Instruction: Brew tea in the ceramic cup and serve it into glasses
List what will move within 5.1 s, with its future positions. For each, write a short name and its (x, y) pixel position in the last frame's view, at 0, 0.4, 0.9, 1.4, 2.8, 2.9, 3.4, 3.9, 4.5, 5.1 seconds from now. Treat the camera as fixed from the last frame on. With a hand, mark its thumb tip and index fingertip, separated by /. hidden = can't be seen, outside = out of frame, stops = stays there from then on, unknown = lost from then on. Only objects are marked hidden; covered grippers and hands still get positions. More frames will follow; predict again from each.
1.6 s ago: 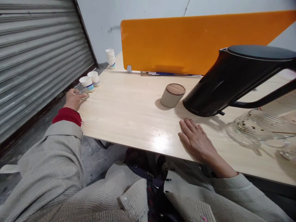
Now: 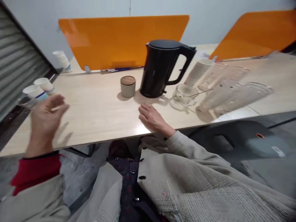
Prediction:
clear plastic cup: hidden hidden (240, 76) (241, 76) (132, 104) stops
beige ceramic tea jar: (128, 88) (128, 88) (128, 88) (128, 88) (128, 88) (128, 88) (128, 87) (144, 92) (138, 123) (137, 121)
round wooden lid: (128, 80) (128, 80) (128, 80) (128, 80) (128, 80) (128, 80) (127, 79) (149, 78) (140, 116) (139, 114)
left hand: (69, 102)/(62, 96) (122, 121)/(119, 115) (122, 120)/(119, 115) (122, 121)/(119, 116) (122, 123)/(120, 117) (122, 122)/(120, 117) (123, 123)/(120, 117) (122, 122)/(119, 115) (140, 129)/(131, 113) (143, 127)/(131, 111)
right hand: (139, 115)/(137, 109) (207, 100)/(201, 97) (231, 86)/(224, 89) (248, 75)/(240, 80) (138, 87)/(132, 77) (130, 84)/(129, 74) (123, 85)/(125, 74) (141, 93)/(141, 68) (132, 128)/(131, 106) (130, 125)/(131, 106)

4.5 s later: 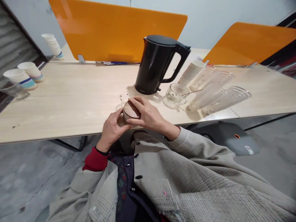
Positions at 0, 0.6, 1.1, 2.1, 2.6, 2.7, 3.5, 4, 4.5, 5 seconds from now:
round wooden lid: (132, 110) (132, 109) (137, 102) (156, 108) stops
long golden spoon: (187, 93) (187, 93) (187, 93) (187, 93) (189, 91) (189, 90) (187, 91) (172, 93) (144, 104) (144, 108)
right hand: (124, 121)/(125, 100) (122, 118)/(124, 99) (130, 106)/(128, 93) (191, 92)/(196, 92) (187, 85)/(190, 87) (186, 84)/(188, 88) (200, 79)/(193, 88) (201, 90)/(189, 96) (150, 106)/(146, 110) (149, 104)/(147, 112)

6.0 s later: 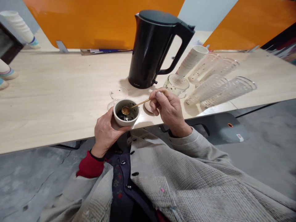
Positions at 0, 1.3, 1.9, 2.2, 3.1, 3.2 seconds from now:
beige ceramic tea jar: (126, 115) (125, 115) (124, 114) (125, 113) (119, 116) (119, 116)
round wooden lid: (148, 107) (148, 107) (148, 107) (152, 105) (122, 110) (122, 110)
long golden spoon: (141, 104) (190, 74) (185, 88) stops
right hand: (156, 88)/(152, 99) (217, 70)/(205, 76) (188, 84)/(192, 83) (153, 107)/(156, 98) (112, 124)/(112, 102) (112, 123)/(112, 103)

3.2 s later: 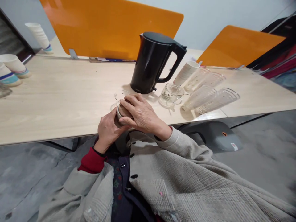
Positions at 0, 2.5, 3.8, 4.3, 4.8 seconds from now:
beige ceramic tea jar: (121, 117) (113, 83) stops
round wooden lid: (125, 110) (113, 75) stops
black electric kettle: (150, 63) (150, 63) (149, 66) (157, 74) (170, 95)
left hand: (131, 123)/(119, 106) (114, 89)/(109, 72) (118, 106)/(115, 92) (128, 110)/(123, 93) (159, 118)/(141, 91)
right hand: (116, 120)/(117, 103) (120, 110)/(120, 91) (168, 53)/(166, 64) (178, 63)/(174, 75) (208, 80)/(207, 98)

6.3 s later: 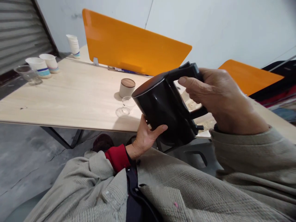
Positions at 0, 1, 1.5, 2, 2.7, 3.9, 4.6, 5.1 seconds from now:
black electric kettle: (165, 110) (165, 109) (165, 109) (165, 103) (157, 85) (158, 81) (158, 80) (158, 75)
left hand: (172, 124)/(154, 114) (169, 122)/(154, 113) (168, 122)/(154, 113) (169, 120)/(154, 106) (120, 112)/(119, 107) (122, 112)/(122, 98) (122, 111)/(121, 98) (122, 111)/(122, 100)
right hand: (178, 81)/(187, 90) (173, 77)/(183, 88) (171, 77)/(181, 87) unknown

